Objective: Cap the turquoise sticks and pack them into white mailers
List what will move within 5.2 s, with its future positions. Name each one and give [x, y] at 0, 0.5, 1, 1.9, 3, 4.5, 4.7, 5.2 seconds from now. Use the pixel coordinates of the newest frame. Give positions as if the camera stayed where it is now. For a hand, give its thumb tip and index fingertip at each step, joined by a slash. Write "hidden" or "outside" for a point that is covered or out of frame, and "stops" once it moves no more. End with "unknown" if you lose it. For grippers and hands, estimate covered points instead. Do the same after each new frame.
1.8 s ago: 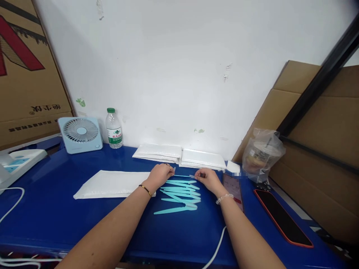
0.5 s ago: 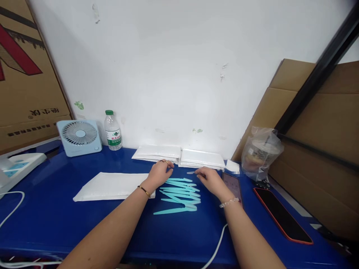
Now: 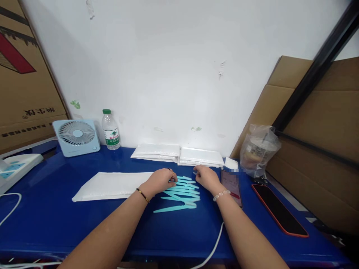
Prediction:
white bubble mailer: [111, 186] [111, 186] [111, 186] [111, 186] [111, 186] [151, 199] [158, 188] [169, 182]
bunch of turquoise sticks: [181, 195] [181, 195] [181, 195] [184, 192] [179, 197] [238, 249] outside [193, 183]
turquoise stick: hidden [180, 187] [182, 176] hidden hidden hidden hidden hidden
left hand: [175, 184]/[176, 183] [174, 186]/[174, 187] [174, 178]/[172, 179] [180, 205]/[182, 183] [193, 213]/[183, 213] [144, 163]/[155, 168] [153, 170]/[163, 174] [170, 175]/[173, 169]
right hand: [200, 176]/[194, 172] [199, 172]/[202, 172] [198, 172]/[200, 173] [193, 206]/[186, 182] [181, 208]/[176, 170] [209, 221]/[199, 214] outside [164, 202]/[169, 184]

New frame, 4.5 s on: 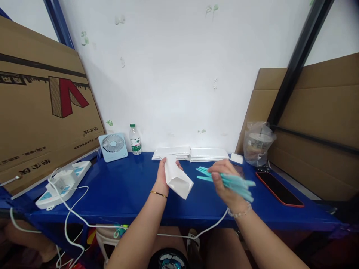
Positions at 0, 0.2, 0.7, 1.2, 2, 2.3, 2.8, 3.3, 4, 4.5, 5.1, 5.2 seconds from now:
white bubble mailer: [177, 178] [180, 172] [187, 167] [187, 164] [178, 155] [171, 141] [176, 146] stops
white bubble mailer: [209, 153] [209, 153] [209, 153] [209, 153] [209, 153] [209, 153] [209, 153] [206, 144] [186, 162] [186, 151] [167, 149] [149, 168]
bunch of turquoise sticks: [227, 182] [215, 210] [202, 155] hidden hidden hidden hidden hidden hidden hidden hidden hidden
bunch of turquoise sticks: hidden hidden hidden hidden hidden hidden hidden hidden hidden [202, 176] [187, 183] [187, 183]
left hand: [168, 156]/[176, 159] [174, 162]/[181, 164] [186, 164]/[188, 159] [183, 163]/[186, 158] [164, 158]/[175, 157] [162, 145]/[164, 145] [165, 151]/[166, 151] [181, 153]/[183, 157] [178, 146]/[174, 141] [181, 133]/[177, 128] [170, 154]/[168, 142] [170, 165]/[169, 154]
right hand: [212, 173]/[208, 174] [195, 203]/[192, 196] [188, 166]/[189, 160] [193, 166]/[192, 159] [193, 158]/[196, 163] [185, 141]/[188, 147] [219, 158]/[211, 150] [223, 150]/[218, 148] [205, 194]/[202, 169] [197, 185]/[194, 169] [196, 189]/[190, 177] [196, 189]/[189, 176]

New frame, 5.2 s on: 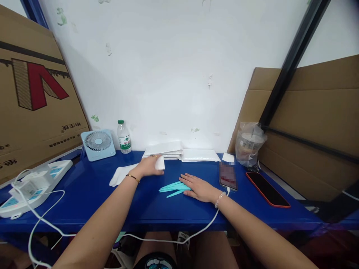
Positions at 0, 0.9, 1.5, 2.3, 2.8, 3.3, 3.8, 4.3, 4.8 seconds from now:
bunch of turquoise sticks: [175, 188] [186, 176] stops
left hand: [160, 167]/[159, 155] [180, 172]/[181, 174] [181, 181]/[180, 181] unknown
right hand: [186, 192]/[180, 178] [194, 174]/[195, 174] [192, 182]/[194, 181] [199, 169]/[198, 169] [197, 169]/[197, 170] [189, 181]/[190, 180] [199, 172]/[199, 172] [192, 181]/[194, 180] [196, 187]/[198, 185]

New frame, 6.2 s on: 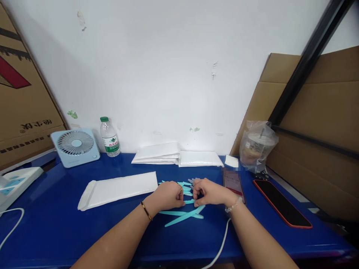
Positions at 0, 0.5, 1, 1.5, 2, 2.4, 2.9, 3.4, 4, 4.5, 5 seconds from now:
turquoise stick: [184, 217] [184, 217] [190, 203] hidden hidden hidden hidden hidden hidden hidden hidden
turquoise stick: [177, 214] [177, 214] [177, 214] [189, 210] [183, 211] stops
turquoise stick: hidden hidden hidden hidden [187, 185] [181, 171] [184, 175] [185, 165] [182, 175] [182, 175] hidden
clear plastic cap: hidden hidden hidden hidden hidden [202, 168] [194, 173] [196, 166] hidden hidden hidden
left hand: [184, 205]/[180, 203] [178, 192]/[174, 191] [190, 210]/[184, 205] [187, 211]/[184, 206] [186, 186]/[183, 189] [178, 171]/[178, 180] [179, 175]/[178, 181] [181, 182]/[178, 167] [183, 188]/[182, 184] [176, 178]/[176, 180] [174, 175]/[175, 178]
right hand: [195, 206]/[197, 201] [199, 190]/[201, 189] [200, 205]/[202, 201] [201, 186]/[202, 189] [197, 185]/[194, 183] [206, 167]/[203, 167] [198, 173]/[195, 171] [200, 167]/[198, 166] [200, 175]/[198, 175] [202, 182]/[200, 182] [200, 174]/[198, 175]

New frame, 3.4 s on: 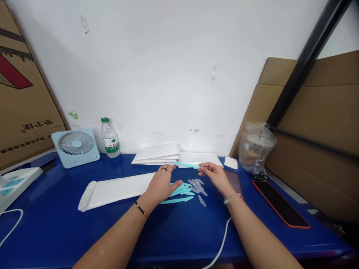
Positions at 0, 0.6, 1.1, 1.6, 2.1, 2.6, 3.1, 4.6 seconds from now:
turquoise stick: [185, 165] [182, 175] [182, 175] hidden hidden hidden hidden hidden
left hand: [181, 182]/[178, 167] [183, 189]/[182, 185] [176, 179]/[176, 181] [174, 176]/[175, 178] [177, 177]/[178, 178] [179, 186]/[181, 176] [178, 187]/[179, 181] [176, 180]/[173, 180]
right hand: [200, 168]/[198, 167] [199, 176]/[198, 176] [202, 183]/[200, 183] [199, 175]/[197, 175] [193, 177]/[191, 179] [191, 177]/[189, 177] [198, 181]/[198, 180] [189, 179]/[190, 179]

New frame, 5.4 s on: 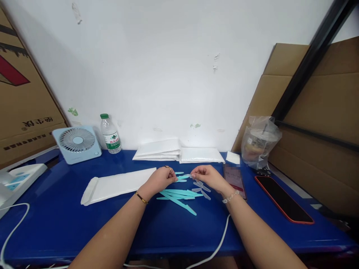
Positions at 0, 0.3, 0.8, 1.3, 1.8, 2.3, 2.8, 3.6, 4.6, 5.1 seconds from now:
turquoise stick: hidden hidden hidden [182, 178] [183, 177] [183, 177] [176, 173] hidden hidden hidden
clear plastic cap: hidden hidden hidden hidden hidden hidden hidden [196, 191] [196, 191] [193, 183]
left hand: [178, 178]/[175, 180] [180, 178]/[178, 177] [179, 191]/[177, 191] [176, 179]/[173, 181] [175, 178]/[172, 180] [175, 178]/[173, 180] [174, 176]/[173, 175] [181, 174]/[175, 179] [183, 189]/[181, 183] [182, 191]/[180, 193]
right hand: [192, 175]/[191, 176] [187, 177]/[186, 177] [199, 180]/[200, 181] [197, 176]/[197, 177] [196, 176]/[196, 177] [196, 176]/[195, 177] [196, 179]/[197, 179] [205, 164]/[199, 163] [195, 174]/[192, 174] [197, 186]/[199, 186]

